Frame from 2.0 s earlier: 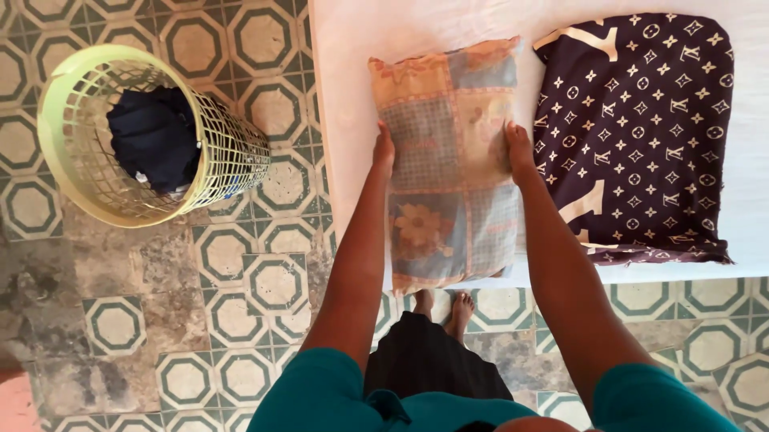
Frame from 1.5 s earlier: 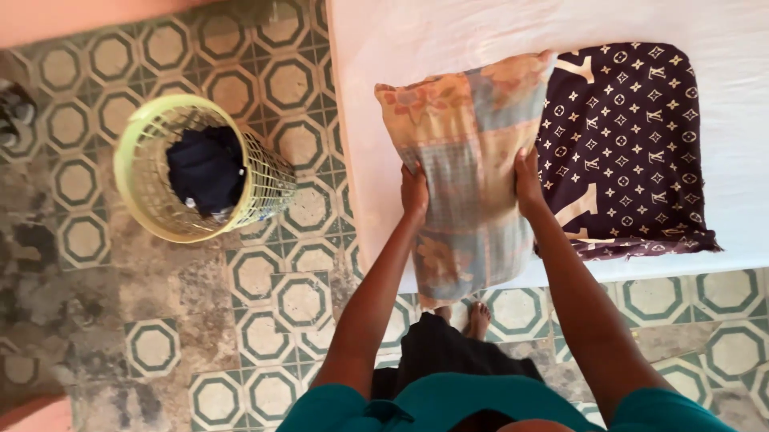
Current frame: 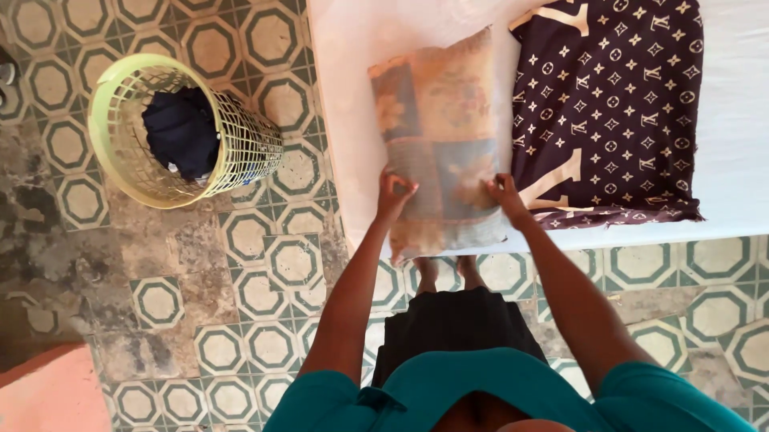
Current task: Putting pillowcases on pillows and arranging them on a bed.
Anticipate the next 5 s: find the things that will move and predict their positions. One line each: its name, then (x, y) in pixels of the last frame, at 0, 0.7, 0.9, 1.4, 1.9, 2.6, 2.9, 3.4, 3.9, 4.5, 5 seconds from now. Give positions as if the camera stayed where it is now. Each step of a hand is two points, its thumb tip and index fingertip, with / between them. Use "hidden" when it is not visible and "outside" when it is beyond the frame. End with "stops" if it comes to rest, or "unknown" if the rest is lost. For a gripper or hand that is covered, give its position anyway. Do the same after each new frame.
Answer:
peach and blue patchwork pillow: (441, 150) (434, 141) (434, 141) (436, 145) (433, 152) (429, 142) (428, 145) (431, 130) stops
left hand: (415, 184)/(404, 181) (437, 161)/(425, 136) (440, 162)/(426, 135) (384, 101)/(372, 108) (381, 129)/(375, 125) (400, 195)/(397, 190) (401, 205)/(391, 216) (427, 168)/(417, 139) (429, 161)/(417, 132) (405, 163)/(394, 135) (403, 142)/(391, 116)
right hand: (489, 181)/(494, 175) (439, 173)/(463, 146) (441, 173)/(465, 145) (493, 224)/(512, 227) (516, 195)/(521, 195) (485, 87)/(492, 73) (477, 109)/(493, 84) (495, 140)/(525, 121) (485, 138)/(511, 114) (414, 165)/(421, 137) (412, 151)/(417, 123)

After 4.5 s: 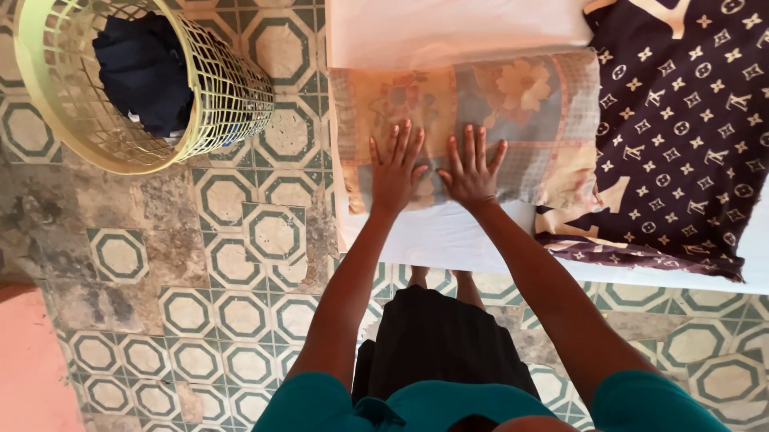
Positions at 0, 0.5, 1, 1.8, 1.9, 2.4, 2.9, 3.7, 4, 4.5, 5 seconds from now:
peach and blue patchwork pillow: (464, 130) (464, 130) (470, 131) (514, 148) (516, 158) (463, 122) (470, 156) (454, 176) (449, 178) (449, 182) (421, 188)
left hand: (429, 165)/(422, 130) (429, 137)/(421, 103) (344, 178)/(334, 173) (331, 180)/(352, 184) (323, 176)/(343, 181) (311, 144)/(328, 151) (311, 168)/(323, 169) (361, 173)/(360, 166) (359, 156)/(357, 158) (384, 200)/(379, 173) (418, 114)/(428, 75)
right hand: (437, 167)/(453, 135) (437, 147)/(450, 114) (429, 207)/(424, 170) (468, 150)/(443, 123) (456, 151)/(438, 118) (435, 185)/(426, 97) (444, 179)/(444, 136) (485, 148)/(488, 146) (465, 158)/(475, 149) (450, 207)/(439, 155) (462, 197)/(478, 157)

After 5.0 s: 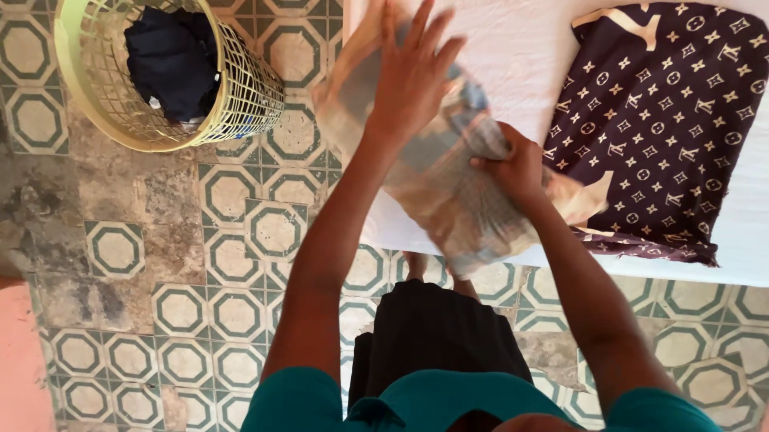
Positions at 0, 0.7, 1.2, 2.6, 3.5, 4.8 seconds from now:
peach and blue patchwork pillow: (439, 150) (467, 137) (460, 134) (485, 190) (616, 239) outside
left hand: (441, 79)/(453, 41) (447, 135)/(420, 105) (453, 161)/(440, 128) (417, 206)/(414, 187) (534, 235)/(527, 208) outside/(763, 240)
right hand: (473, 162)/(488, 126) (497, 155)/(515, 136) (451, 150)/(472, 119) (527, 227)/(536, 207) (648, 290)/(662, 264) outside

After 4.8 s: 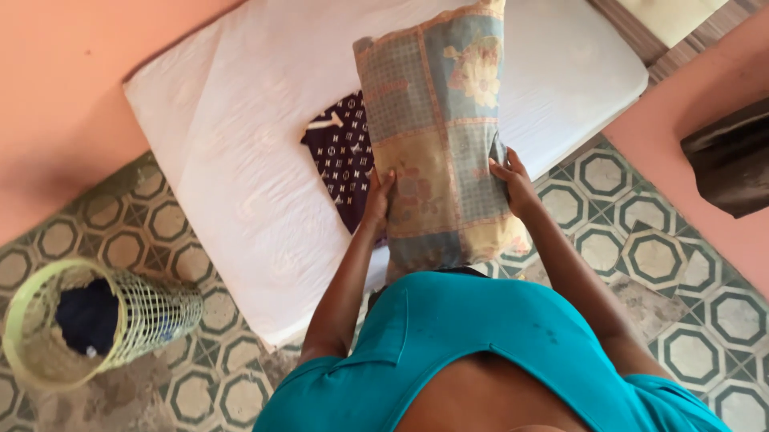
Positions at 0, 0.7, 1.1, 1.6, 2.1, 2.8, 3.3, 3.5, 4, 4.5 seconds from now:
peach and blue patchwork pillow: (440, 142) (482, 100) (506, 79) (494, 101) (485, 121) (492, 109) stops
dark brown monogram pillowcase: (344, 158) (344, 158) (344, 158) (344, 158) (344, 158) (344, 158) (344, 158) (344, 158) (386, 150) (389, 141)
left hand: (391, 172)/(390, 164) (444, 118)/(434, 115) (478, 104)/(466, 107) (473, 133)/(462, 138) (475, 152)/(454, 147) (445, 165)/(433, 164) (414, 206)/(403, 205) (409, 220)/(397, 210) (386, 237)/(382, 230) (365, 196)/(362, 195)
right hand: (491, 162)/(494, 148) (532, 113)/(533, 107) (555, 78)/(551, 75) (539, 78)/(531, 78) (528, 117)/(520, 107) (506, 113)/(502, 95) (465, 180)/(459, 170) (461, 191)/(452, 172) (462, 177)/(456, 174) (457, 129)/(451, 125)

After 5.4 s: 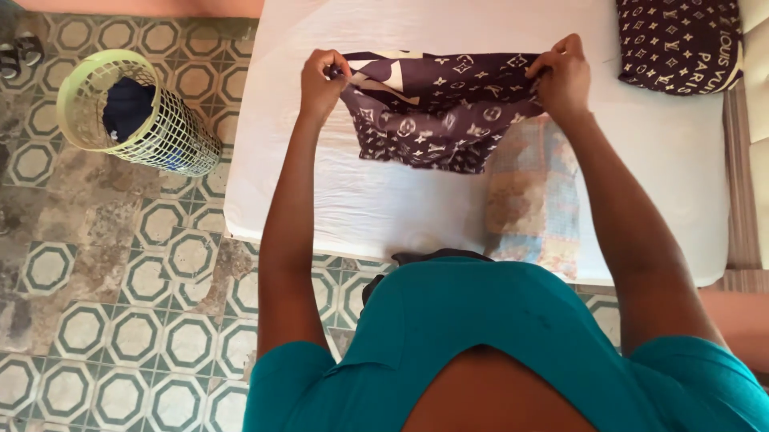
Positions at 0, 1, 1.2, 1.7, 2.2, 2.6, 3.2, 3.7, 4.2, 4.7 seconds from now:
dark brown monogram pillowcase: (435, 114) (435, 116) (437, 105) (437, 76) (430, 129) (413, 156) (428, 154) (447, 137) (465, 120) (445, 94)
left hand: (347, 80)/(342, 71) (331, 66)/(341, 60) (339, 60)/(342, 46) (323, 18)/(321, 16) (349, 77)/(350, 77) (418, 75)/(416, 79) (418, 94)/(421, 65) (410, 127)/(414, 118) (356, 67)/(360, 68) (333, 14)/(345, 15)
right hand: (553, 72)/(534, 75) (562, 48)/(544, 45) (565, 58)/(555, 39) (602, 5)/outside (537, 62)/(540, 60) (444, 81)/(439, 97) (455, 82)/(453, 89) (474, 66)/(480, 63) (572, 50)/(576, 36) (610, 49)/(609, 37)

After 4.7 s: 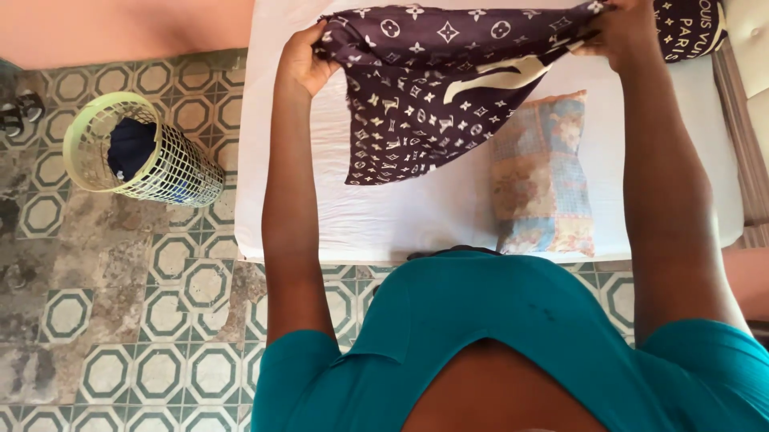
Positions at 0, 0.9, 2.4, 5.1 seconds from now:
dark brown monogram pillowcase: (439, 86) (469, 95) (614, 53) (567, 0)
left hand: (321, 21)/(333, 21) (361, 53)/(354, 22) (524, 39)/outside (480, 3)/(482, 2)

